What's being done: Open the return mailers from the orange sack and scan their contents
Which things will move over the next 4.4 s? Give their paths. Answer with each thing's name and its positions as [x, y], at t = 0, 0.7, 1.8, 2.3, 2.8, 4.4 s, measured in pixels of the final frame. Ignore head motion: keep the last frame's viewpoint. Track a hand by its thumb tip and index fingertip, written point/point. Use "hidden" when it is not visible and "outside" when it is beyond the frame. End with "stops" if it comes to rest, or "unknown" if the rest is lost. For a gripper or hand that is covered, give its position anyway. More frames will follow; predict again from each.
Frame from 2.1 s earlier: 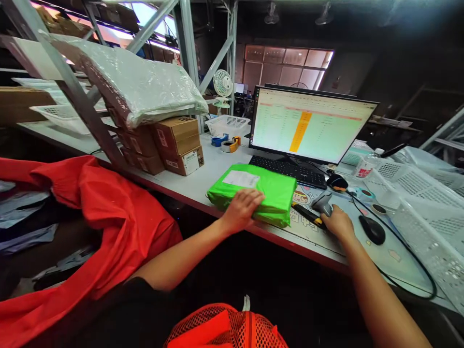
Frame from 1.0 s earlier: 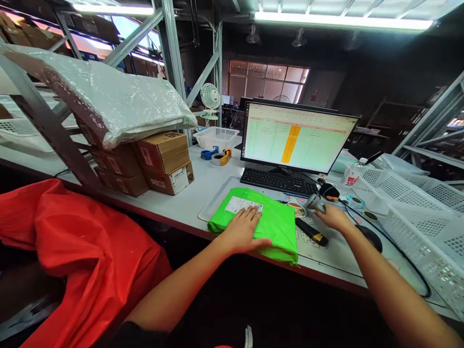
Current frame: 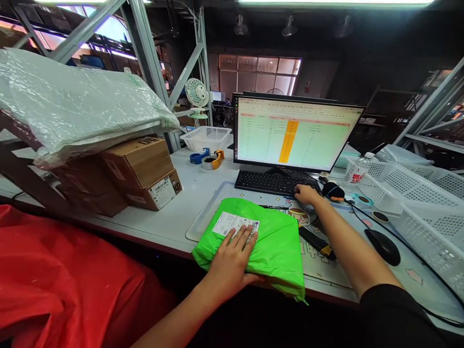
green plastic mailer: [252, 244] [253, 247] [248, 216] [229, 220] [227, 232] [211, 221]
black and yellow utility knife: [317, 243] [317, 243] [320, 234] [266, 265] [312, 247] [321, 255]
left hand: [260, 276]/[257, 234] [277, 301]/[278, 265] [220, 201]/[219, 217] [186, 200]/[195, 210] [185, 224]/[184, 236] [240, 289]/[236, 267]
right hand: [297, 196]/[295, 193] [301, 202]/[298, 197] [331, 241]/[324, 227] [285, 277]/[269, 250] [317, 252]/[311, 237] [222, 217]/[226, 204]

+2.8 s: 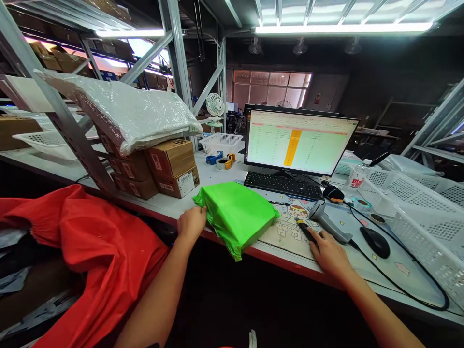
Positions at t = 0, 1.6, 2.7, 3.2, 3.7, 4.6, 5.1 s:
green plastic mailer: [236, 215] [224, 206] [221, 284] [223, 340] [231, 343] [282, 339] hidden
pale blue Sbeauty product boxes: hidden [237, 232] [175, 308] outside outside [211, 280] [217, 220]
left hand: [204, 205]/[203, 213] [245, 260]/[242, 246] [197, 304]/[200, 268] [210, 338]/[208, 315] outside/[210, 330] [174, 301]/[175, 272] [177, 228]/[195, 221]
right hand: [312, 239]/[308, 227] [233, 203]/[236, 195] [225, 235]/[224, 238] [256, 296]/[256, 294] [261, 305]/[260, 303] [327, 328]/[325, 331] unknown

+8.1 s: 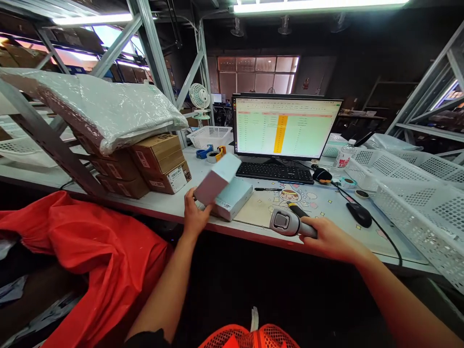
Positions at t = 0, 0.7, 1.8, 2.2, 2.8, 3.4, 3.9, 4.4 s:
grey barcode scanner: [291, 225] [304, 219] [322, 210] stops
pale blue Sbeauty product boxes: [225, 187] [232, 191] [230, 193] stops
black computer mouse: [359, 214] [359, 214] [360, 204] [357, 209] stops
left hand: [210, 202]/[197, 189] [204, 210]/[209, 197] [214, 208]/[206, 191] [224, 216]/[207, 197] [305, 192]/[309, 189] [310, 181]/[304, 174] [313, 180]/[312, 174] [221, 202]/[210, 190]
right hand: [304, 238]/[302, 238] [314, 235]/[312, 232] [343, 200]/[350, 196] [351, 209]/[353, 203] [353, 209]/[354, 203] [353, 209]/[354, 203] [350, 210]/[349, 204] [348, 211]/[349, 205]

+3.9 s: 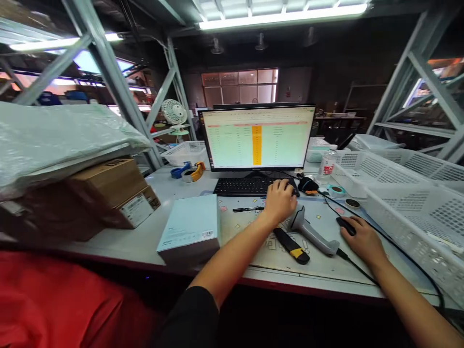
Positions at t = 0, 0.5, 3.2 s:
left hand: [294, 198]/[293, 190] [172, 248]/[157, 233] unknown

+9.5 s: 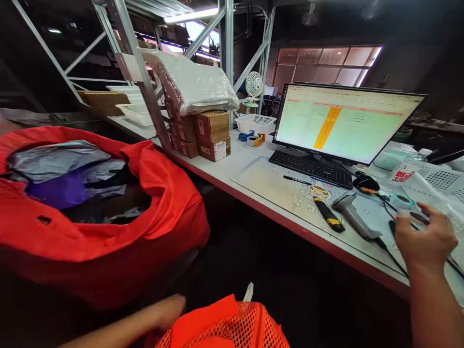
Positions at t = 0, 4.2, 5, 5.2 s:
right hand: [398, 212]/[417, 202] [221, 256]/[223, 249] [229, 265]/[230, 255] [225, 268]/[226, 255]

